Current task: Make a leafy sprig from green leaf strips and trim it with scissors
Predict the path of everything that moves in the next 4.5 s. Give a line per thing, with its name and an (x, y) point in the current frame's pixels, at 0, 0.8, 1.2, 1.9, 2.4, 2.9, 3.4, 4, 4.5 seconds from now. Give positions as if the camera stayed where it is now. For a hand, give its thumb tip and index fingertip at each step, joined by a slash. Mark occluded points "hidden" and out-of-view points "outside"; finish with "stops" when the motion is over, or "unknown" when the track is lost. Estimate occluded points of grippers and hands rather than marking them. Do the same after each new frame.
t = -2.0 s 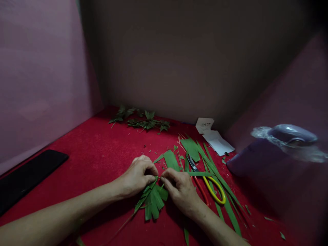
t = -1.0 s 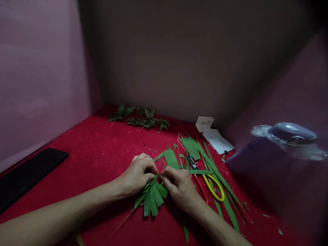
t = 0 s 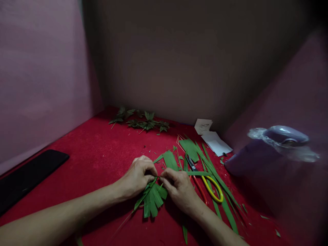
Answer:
green woven leaf sprig: (152, 196) (151, 196) (152, 196) (152, 195) (151, 196) (151, 196) (147, 193) (148, 181) (139, 166)
left hand: (154, 176)/(156, 179) (153, 176)/(156, 178) (153, 176)/(155, 179) (154, 176)/(156, 179) (153, 177)/(157, 179) (153, 174)/(158, 170) (143, 174)/(143, 162) (153, 187)/(150, 170) (142, 165)/(140, 153)
right hand: (163, 177)/(163, 185) (163, 177)/(162, 183) (164, 177)/(162, 184) (166, 181)/(164, 186) (165, 178)/(166, 186) (176, 172)/(167, 162) (159, 193)/(158, 181) (160, 178)/(162, 163) (132, 202)/(136, 205)

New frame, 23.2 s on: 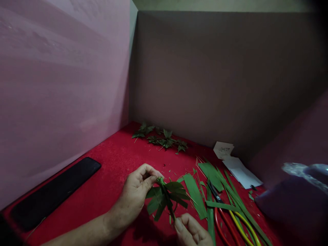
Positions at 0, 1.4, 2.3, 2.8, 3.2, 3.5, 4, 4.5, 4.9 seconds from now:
green woven leaf sprig: (166, 195) (166, 198) (174, 190) (177, 186) (186, 185) (190, 184) (180, 181) stops
left hand: (159, 174)/(159, 179) (158, 178)/(160, 185) (152, 167)/(159, 166) (180, 199)/(180, 189) (196, 210)/(194, 211) (203, 202)/(200, 211) (193, 197)/(189, 203) (188, 196)/(188, 204) (187, 196)/(186, 203)

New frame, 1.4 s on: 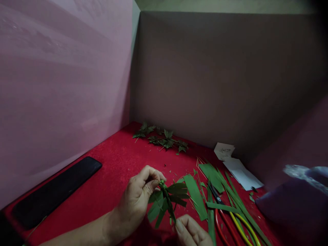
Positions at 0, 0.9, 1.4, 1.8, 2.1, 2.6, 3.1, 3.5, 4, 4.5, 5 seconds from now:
green woven leaf sprig: (167, 198) (175, 190) (178, 186) (187, 186) (191, 185) (181, 181) (180, 181) (180, 181) (184, 182) (194, 189) (208, 205)
left hand: (160, 179)/(162, 185) (154, 168)/(160, 167) (182, 199)/(181, 190) (197, 211)/(195, 211) (204, 203)/(201, 212) (194, 198)/(190, 204) (189, 196)/(189, 205) (188, 197)/(187, 203) (193, 197)/(191, 211) (203, 207)/(195, 206) (208, 218)/(198, 218)

